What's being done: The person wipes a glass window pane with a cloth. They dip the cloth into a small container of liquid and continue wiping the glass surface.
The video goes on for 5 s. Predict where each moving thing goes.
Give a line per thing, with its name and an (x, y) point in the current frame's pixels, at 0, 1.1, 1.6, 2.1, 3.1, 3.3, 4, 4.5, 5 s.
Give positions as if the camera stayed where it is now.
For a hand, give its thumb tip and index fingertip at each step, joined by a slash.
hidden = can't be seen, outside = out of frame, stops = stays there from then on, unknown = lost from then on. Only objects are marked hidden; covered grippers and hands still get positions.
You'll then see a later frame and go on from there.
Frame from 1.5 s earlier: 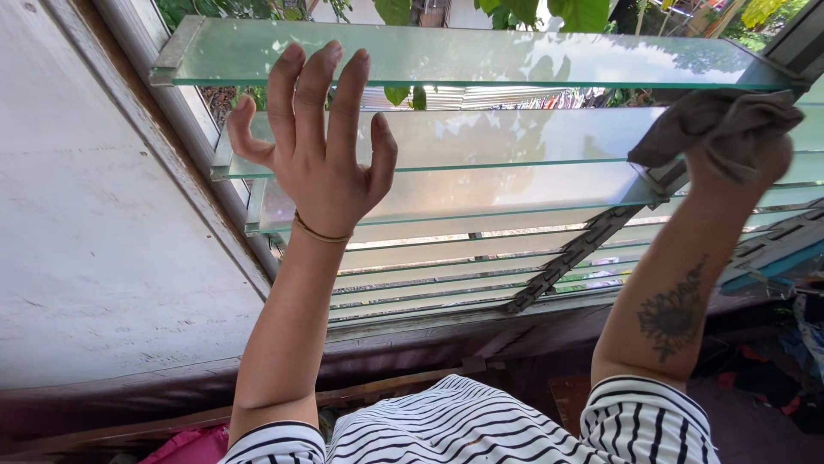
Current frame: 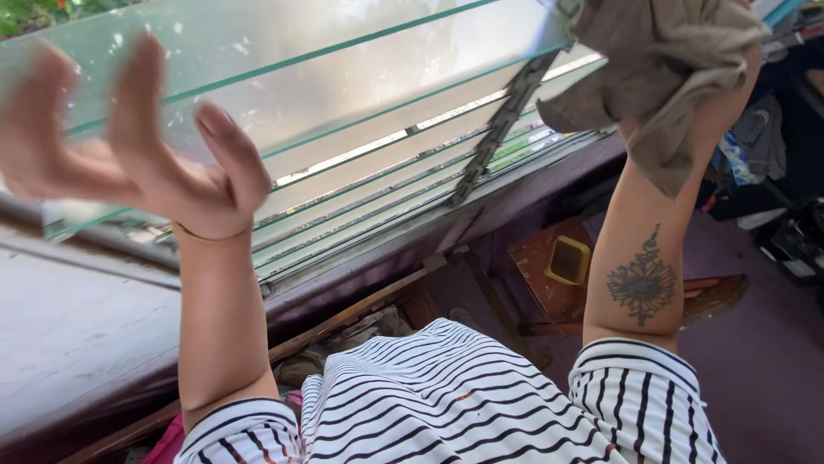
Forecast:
grey cleaning cloth: (657, 71) (582, 213) (504, 195) (423, 172) (426, 175) (431, 178) (443, 156) stops
glass louver window with lever: (348, 148) (348, 148) (348, 148) (348, 148) (287, 60) (305, 70) (418, 160) (410, 157) (394, 158)
left hand: (209, 120)/(146, 62) (340, 148)/(324, 121) (342, 140)/(321, 118) (365, 158)/(350, 138) (396, 269)/(385, 253) (400, 268)/(384, 262) (428, 216)/(407, 220) stops
right hand: (739, 36)/(715, 10) (618, 193)/(594, 184) (514, 171)/(507, 161) (418, 183)/(412, 166) (421, 180)/(424, 166) (424, 180)/(427, 168) (436, 161)/(441, 145) stops

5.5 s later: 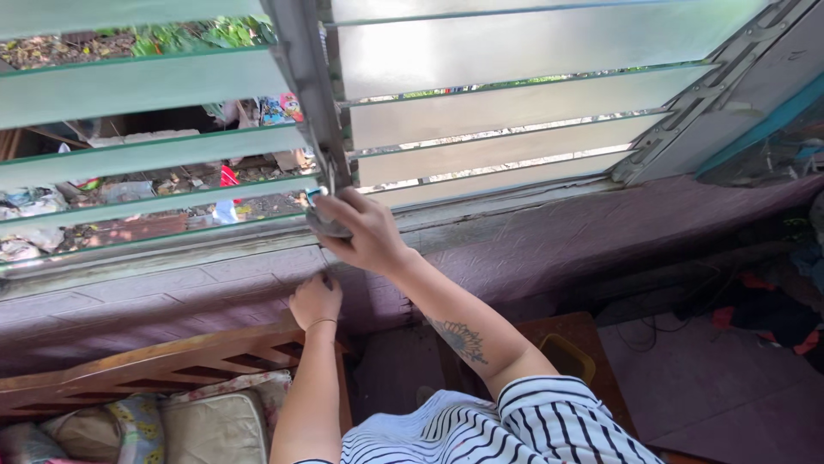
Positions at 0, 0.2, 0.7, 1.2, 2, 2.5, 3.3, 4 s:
grey cleaning cloth: (326, 223) (347, 228) (343, 225) (378, 247) (683, 177) (739, 139) (674, 181) (621, 305)
glass louver window with lever: (148, 135) (162, 148) (140, 163) (131, 162) (209, 156) (240, 176) (240, 151) (343, 192)
glass louver window with lever: (521, 93) (521, 93) (521, 93) (521, 93) (521, 93) (502, 104) (503, 130) (401, 157)
left hand: (333, 278)/(326, 283) (332, 276)/(326, 282) (336, 272)/(331, 278) (340, 273)/(331, 278) (305, 217)/(318, 229) (282, 216)/(304, 238) (256, 199)/(279, 216) (441, 243)/(433, 240)
right hand: (320, 233)/(315, 201) (339, 235)/(324, 202) (335, 232)/(324, 206) (372, 254)/(363, 215) (688, 160)/(738, 136) (729, 141)/(757, 119) (667, 180)/(714, 153) (627, 283)/(644, 275)

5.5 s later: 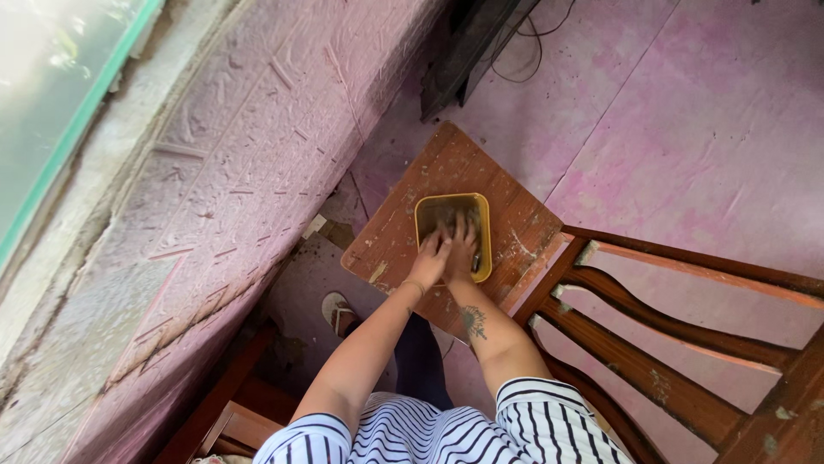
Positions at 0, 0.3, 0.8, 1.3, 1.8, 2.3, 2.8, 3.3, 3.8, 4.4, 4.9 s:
grey cleaning cloth: (448, 235) (452, 240) (454, 242) (457, 227) (464, 244) (469, 249) (461, 249) (458, 245) (451, 259) (455, 248) (450, 227)
left hand: (452, 234)/(440, 222) (440, 216)/(441, 216) (451, 229)/(445, 231) (460, 232)/(442, 217) (466, 204)/(448, 208) (473, 254)/(479, 229) (472, 243)/(470, 233) (467, 229)/(463, 244) (437, 221)/(425, 211) (458, 245)/(437, 213) (451, 265)/(444, 223)
right hand: (437, 243)/(441, 213) (447, 237)/(454, 212) (459, 248)/(463, 230) (435, 245)/(459, 213) (474, 238)/(470, 224) (472, 229)/(458, 224) (459, 222)/(443, 223) (469, 231)/(451, 232) (458, 248)/(461, 237) (469, 239)/(474, 237) (472, 232)/(466, 202)

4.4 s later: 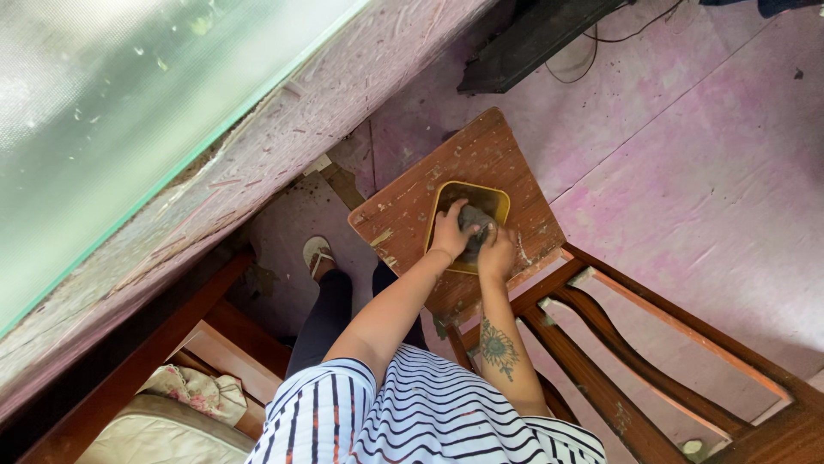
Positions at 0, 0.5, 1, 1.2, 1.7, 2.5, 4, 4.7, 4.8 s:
grey cleaning cloth: (475, 226) (471, 208) (465, 213) (470, 216) (497, 230) (496, 244) (493, 234) hidden hidden
left hand: (479, 224)/(466, 192) (466, 241)/(467, 203) (469, 232)/(461, 202) (479, 244)/(461, 195) (478, 237)/(474, 209) (506, 246)/(506, 231) (503, 232)/(505, 217) (509, 219)/(502, 230) (509, 216)/(502, 228)
right hand: (491, 220)/(492, 220) (488, 217)/(490, 189) (471, 207)/(483, 186) (482, 212)/(479, 199) (525, 208)/(520, 199) (496, 219)/(480, 218) (489, 226)/(476, 220) stops

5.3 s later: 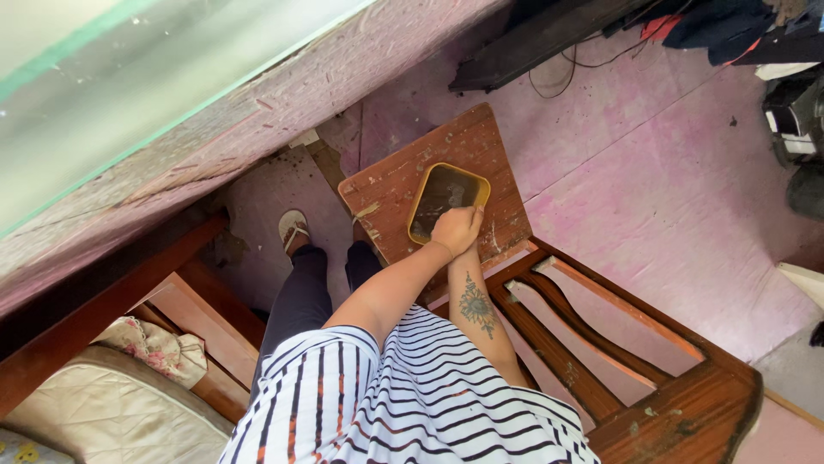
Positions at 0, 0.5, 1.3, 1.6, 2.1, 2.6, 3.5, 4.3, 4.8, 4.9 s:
grey cleaning cloth: hidden (463, 226) (313, 303) (213, 342) (235, 339) (250, 424) (240, 380) (282, 331) (218, 455) outside
left hand: (486, 208)/(478, 219) (476, 232)/(456, 198) (331, 339)/(315, 285) (207, 388)/(201, 313) (164, 319)/(130, 289) (205, 404)/(202, 336) (180, 392)/(179, 363) (193, 325)/(155, 289) (164, 428)/(216, 440) (162, 461)/(230, 459)
right hand: (466, 221)/(455, 211) (480, 207)/(470, 195) (331, 368)/(319, 245) (253, 375)/(247, 251) (263, 354)/(235, 330) (236, 407)/(168, 422) (298, 345)/(295, 313) (346, 330)/(348, 296) outside/(242, 416) outside/(245, 393)

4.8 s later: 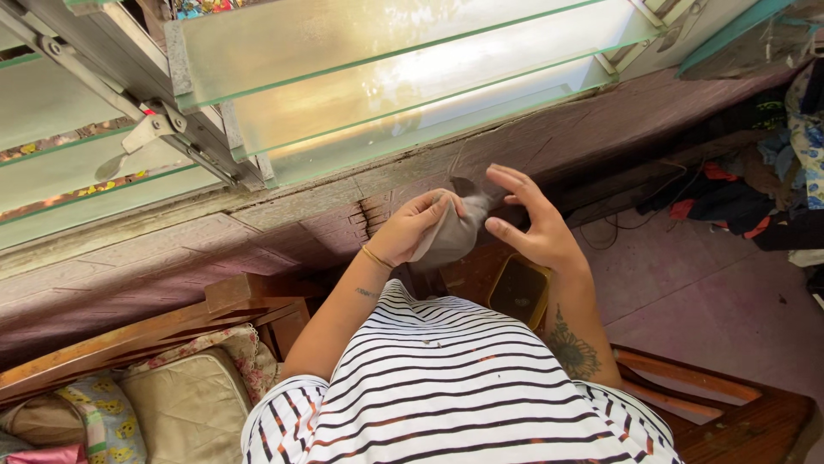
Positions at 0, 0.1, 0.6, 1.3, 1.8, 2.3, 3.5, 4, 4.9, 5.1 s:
grey cleaning cloth: (451, 227) (453, 227) (495, 230) (486, 213) (474, 223) (456, 231) (466, 235) (520, 248) (538, 155) (495, 115)
left hand: (436, 199)/(456, 212) (444, 198)/(467, 213) (458, 254)/(467, 239) (442, 213)/(445, 201) (437, 232)/(434, 203) (410, 224)/(411, 212) (407, 202)/(403, 198) (422, 240)/(436, 226) (407, 167)/(403, 148) (377, 162)/(376, 154)
right hand: (487, 229)/(485, 181) (485, 238)/(475, 192) (518, 206)/(511, 199) (528, 202)/(535, 185) (494, 239)/(532, 171) (500, 225)/(499, 214) (523, 212)/(522, 195) (598, 242)/(622, 202) (570, 139)/(549, 114) (494, 113)/(504, 95)

